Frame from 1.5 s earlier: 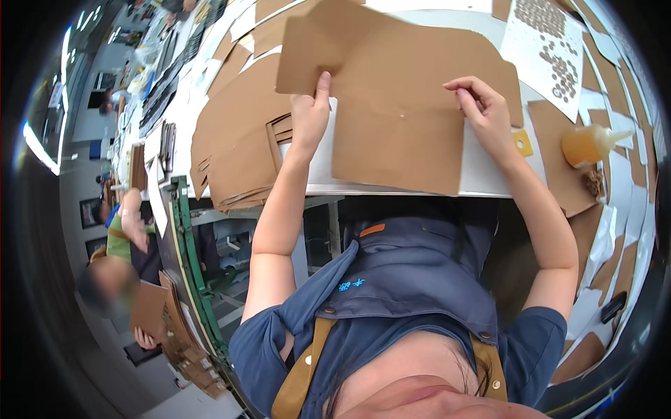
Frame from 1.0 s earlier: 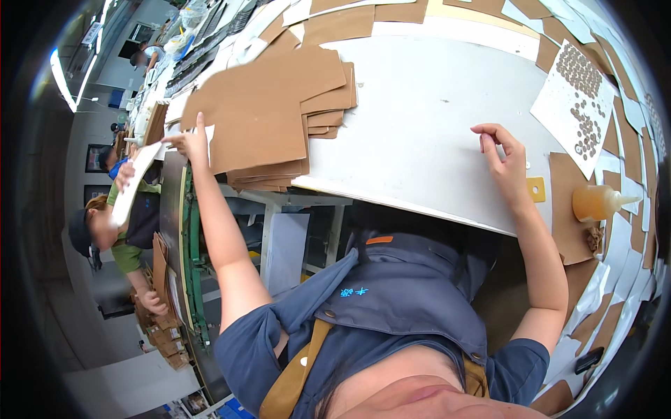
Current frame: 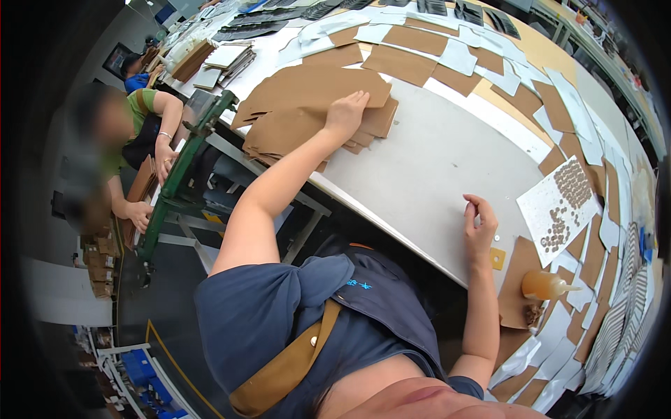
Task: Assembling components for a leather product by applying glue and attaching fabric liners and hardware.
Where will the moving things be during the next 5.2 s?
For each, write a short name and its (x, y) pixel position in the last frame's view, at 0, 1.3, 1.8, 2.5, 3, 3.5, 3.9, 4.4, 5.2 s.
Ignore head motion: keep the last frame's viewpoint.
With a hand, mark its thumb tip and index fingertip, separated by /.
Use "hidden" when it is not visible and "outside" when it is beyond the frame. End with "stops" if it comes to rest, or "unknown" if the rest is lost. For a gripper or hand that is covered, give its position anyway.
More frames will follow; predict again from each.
left hand: (359, 105)/(367, 94) (336, 162)/(326, 131) (296, 159)/(309, 144) (308, 129)/(301, 112) (366, 139)/(359, 119) (432, 91)/(430, 71) (455, 90)/(466, 82) (437, 75)/(452, 70) (437, 50)/(443, 48)
right hand: (472, 205)/(468, 198) (472, 198)/(468, 193) (473, 197)/(468, 191) (462, 196)/(459, 189) (460, 199)/(457, 195) (461, 201)/(457, 196) (462, 202)/(457, 196) (453, 197)/(451, 192) (450, 194)/(448, 189)

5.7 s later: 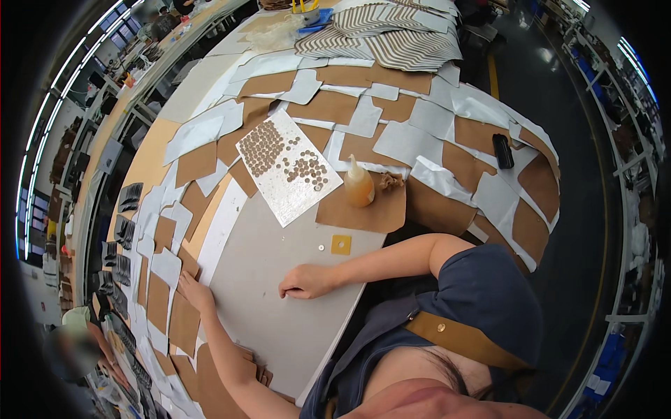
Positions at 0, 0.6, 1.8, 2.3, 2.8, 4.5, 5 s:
black plastic case: (503, 151) (503, 151) (402, 147) (351, 227) stops
bunch of white-lined leather panels: (521, 199) (521, 199) (521, 199) (521, 199) (521, 199) (526, 175) (528, 179)
left hand: (196, 284)/(186, 272) (208, 269)/(194, 264) (204, 275)/(195, 268) (201, 277)/(193, 269) unknown
right hand: (291, 294)/(288, 295) (461, 174)/(460, 163) (407, 163)/(409, 154) (366, 245)/(366, 233) (530, 180)/(539, 172) (541, 166)/(542, 151) (535, 204)/(534, 193)

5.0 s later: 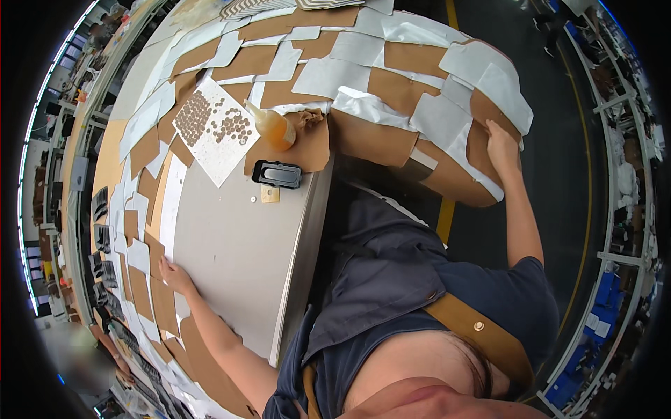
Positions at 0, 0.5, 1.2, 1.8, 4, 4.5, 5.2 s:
bunch of white-lined leather panels: (484, 103) (484, 107) (518, 119) (483, 138) (161, 163) (145, 232) (166, 225)
left hand: (169, 263)/(163, 256) (169, 264)/(163, 257) (169, 261)/(163, 254) (171, 254)/(166, 248) (181, 251)/(168, 254) (184, 263)/(173, 267) (160, 255)/(160, 259)
right hand: (494, 129)/(491, 117) (471, 153)/(477, 127) (543, 132)/(535, 109) (535, 170)/(524, 179) unknown

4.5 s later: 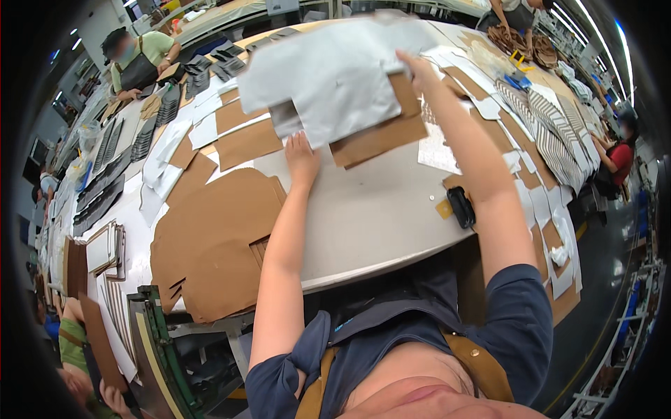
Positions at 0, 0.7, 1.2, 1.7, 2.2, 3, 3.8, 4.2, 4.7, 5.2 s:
bunch of white-lined leather panels: (335, 89) (345, 110) (345, 104) stops
crumpled white cloth: (559, 252) (559, 252) (559, 252) (559, 252) (559, 252) (574, 296) hidden hidden hidden hidden
bunch of white-lined leather panels: (540, 236) (540, 236) (540, 236) (540, 236) (540, 236) (540, 236) (563, 239) (585, 246) (555, 267) (568, 252)
left hand: (324, 141)/(312, 130) (313, 111)/(303, 111) (303, 106)/(280, 114) (344, 128)/(333, 113) (358, 137)/(347, 125) (352, 140)/(346, 128) stops
right hand: (404, 51)/(406, 57) (461, 237)/(453, 233) (531, 254)/(528, 248) (562, 301)/(557, 302) (557, 292)/(551, 288) (569, 296)/(575, 295) (581, 248)/(576, 249) (598, 261)/(594, 254) (562, 293)/(557, 288) (591, 259)/(584, 258)

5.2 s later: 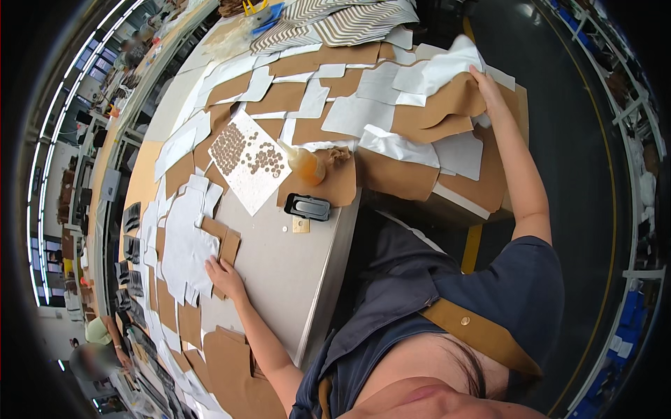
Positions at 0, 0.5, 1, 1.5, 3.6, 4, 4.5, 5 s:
bunch of white-lined leather panels: (440, 94) (444, 58) (442, 70) (434, 140) hidden (161, 249) (195, 245) (195, 245)
right hand: (471, 63)/(467, 68) (489, 32)/(481, 33) (479, 30)/(468, 30) (479, 146)/(478, 141) unknown

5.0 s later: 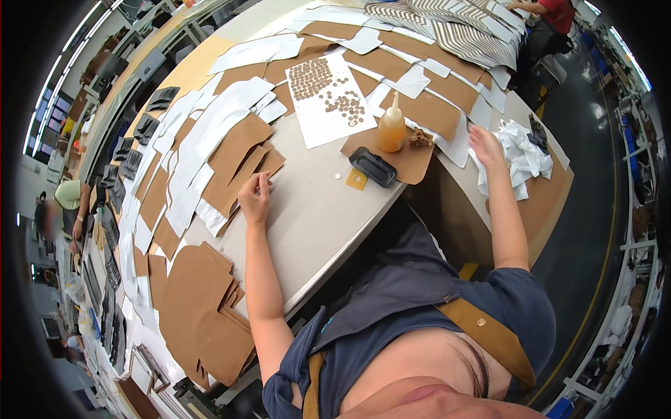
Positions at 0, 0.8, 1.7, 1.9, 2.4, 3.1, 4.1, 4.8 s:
glue squeeze bottle: (392, 129) (392, 129) (385, 114) (379, 104) (356, 107) (377, 120) stops
bunch of white-lined leather panels: (425, 120) (430, 117) (434, 93) (434, 97) (436, 109) (454, 109) (461, 1) (221, 151)
crumpled brown scrap wad: (420, 138) (420, 138) (420, 138) (420, 138) (420, 138) (420, 138) (387, 184) (366, 184)
left hand: (265, 174)/(269, 173) (270, 168)/(272, 165) (396, 109)/(376, 98) (386, 94)/(368, 88) (373, 99)/(351, 92) (428, 134)/(412, 112) (395, 192)/(388, 173) (371, 191)/(360, 177)
right hand: (473, 123)/(471, 124) (455, 105)/(455, 110) (459, 81)/(455, 79) (460, 87)/(457, 85) (468, 92)/(463, 89) (485, 84)/(478, 82) outside (248, 92)/(253, 83)

